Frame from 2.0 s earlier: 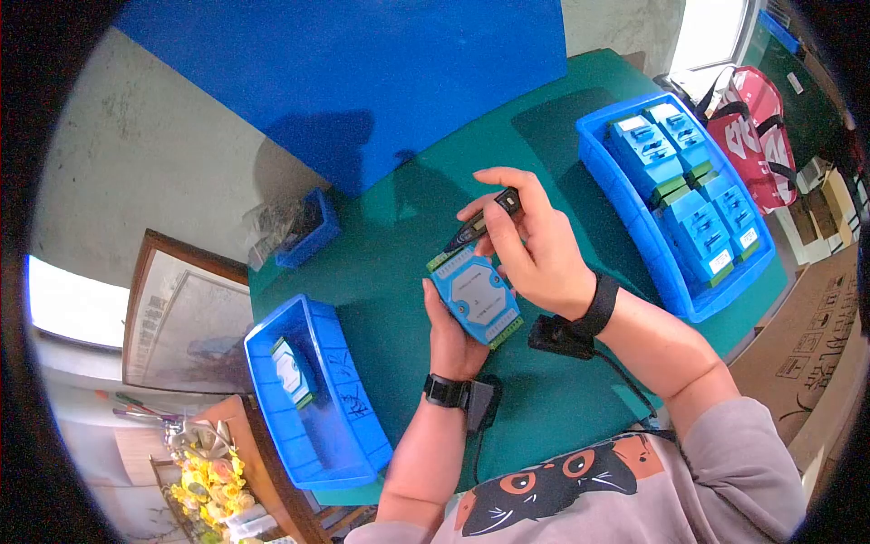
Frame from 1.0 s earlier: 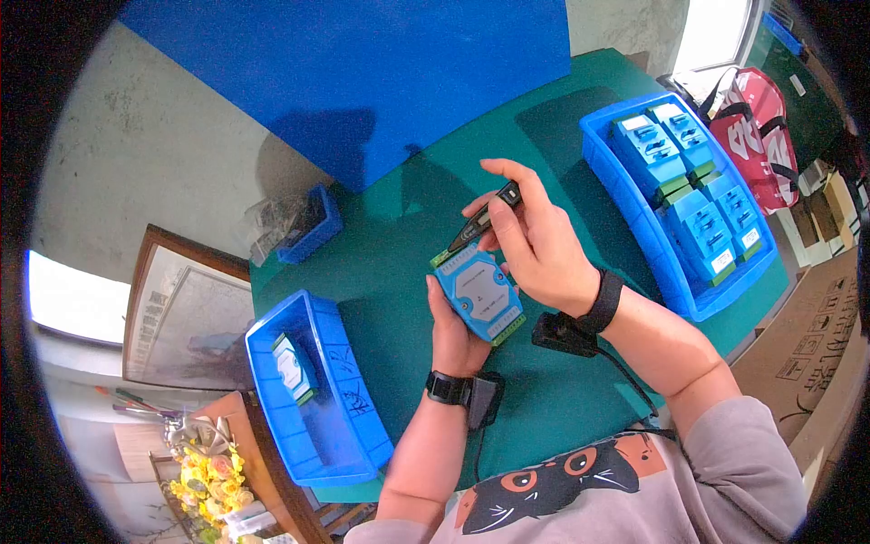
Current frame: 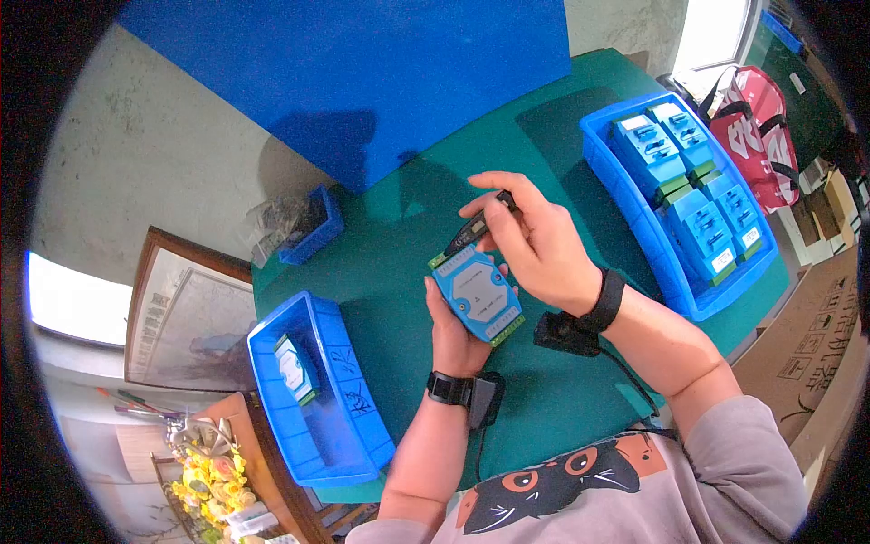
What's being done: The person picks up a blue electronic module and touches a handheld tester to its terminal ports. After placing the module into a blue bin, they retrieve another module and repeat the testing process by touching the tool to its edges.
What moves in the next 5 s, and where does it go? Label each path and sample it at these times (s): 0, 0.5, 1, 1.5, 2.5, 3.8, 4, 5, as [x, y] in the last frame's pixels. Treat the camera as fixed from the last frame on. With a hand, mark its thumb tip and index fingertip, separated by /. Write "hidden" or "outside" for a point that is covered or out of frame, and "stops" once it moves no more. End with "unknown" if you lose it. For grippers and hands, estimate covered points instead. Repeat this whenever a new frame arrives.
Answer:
black pen-style tester: [478, 224] [483, 217] [485, 216] [483, 217] [487, 214] stops
right hand: [495, 206]/[481, 177] [500, 201]/[488, 169] [503, 196]/[491, 174] [494, 209]/[489, 171] [506, 189]/[491, 168] [507, 188]/[495, 162] stops

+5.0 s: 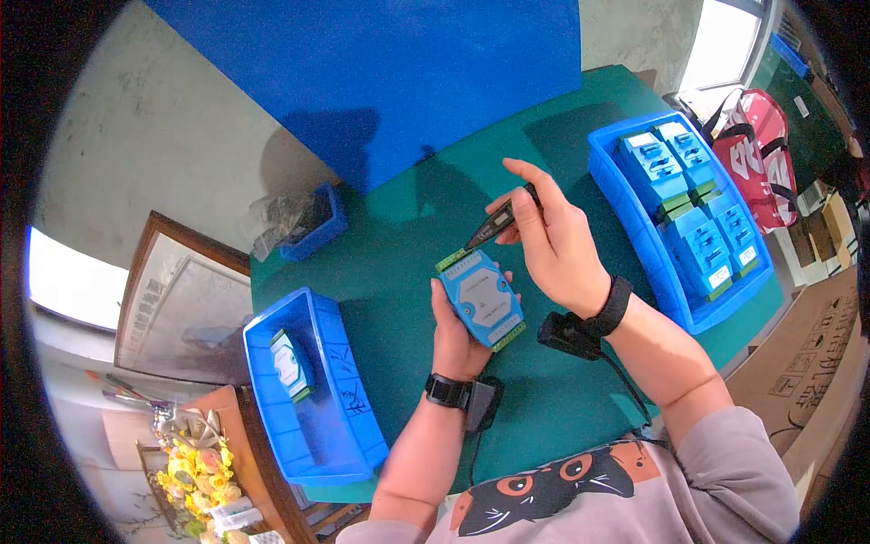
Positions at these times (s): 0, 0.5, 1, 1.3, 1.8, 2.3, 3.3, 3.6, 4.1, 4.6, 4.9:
right hand: [518, 197]/[508, 168] [526, 189]/[511, 170] [521, 194]/[508, 172] [513, 202]/[505, 173] [517, 198]/[505, 169] [518, 197]/[513, 163] [505, 214]/[500, 175] [502, 214]/[496, 177] [505, 213]/[495, 177] [519, 195]/[506, 172] [511, 206]/[505, 176]

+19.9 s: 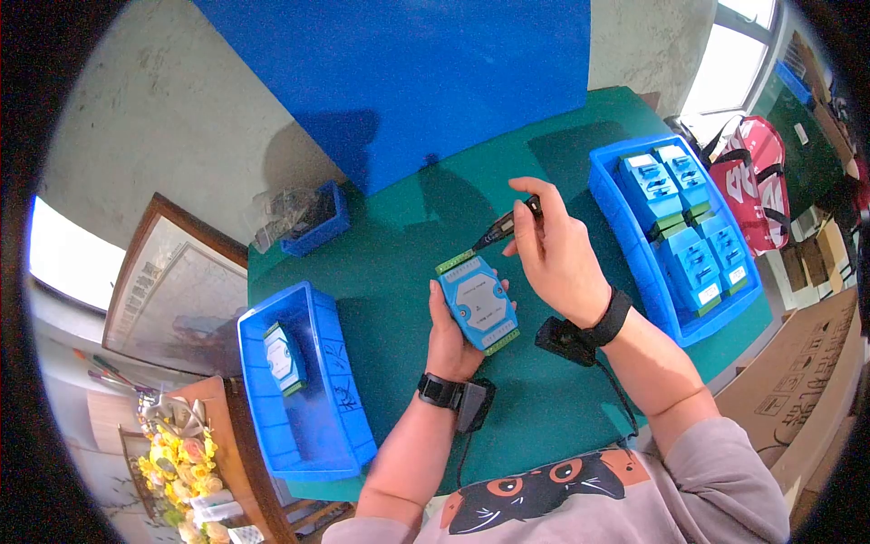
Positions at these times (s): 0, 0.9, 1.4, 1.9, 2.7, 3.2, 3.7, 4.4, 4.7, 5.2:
black pen-style tester: [506, 223] [504, 224] [505, 224] [504, 225] [506, 223] [506, 223] [509, 220] [507, 220] [509, 221] [501, 258]
right hand: [518, 212]/[519, 186] [513, 216]/[515, 185] [518, 212]/[517, 178] [517, 211]/[516, 177] [514, 216]/[514, 180] [518, 213]/[517, 177] [523, 207]/[519, 176] [519, 211]/[519, 175] [519, 210]/[519, 174] [507, 233]/[497, 209]

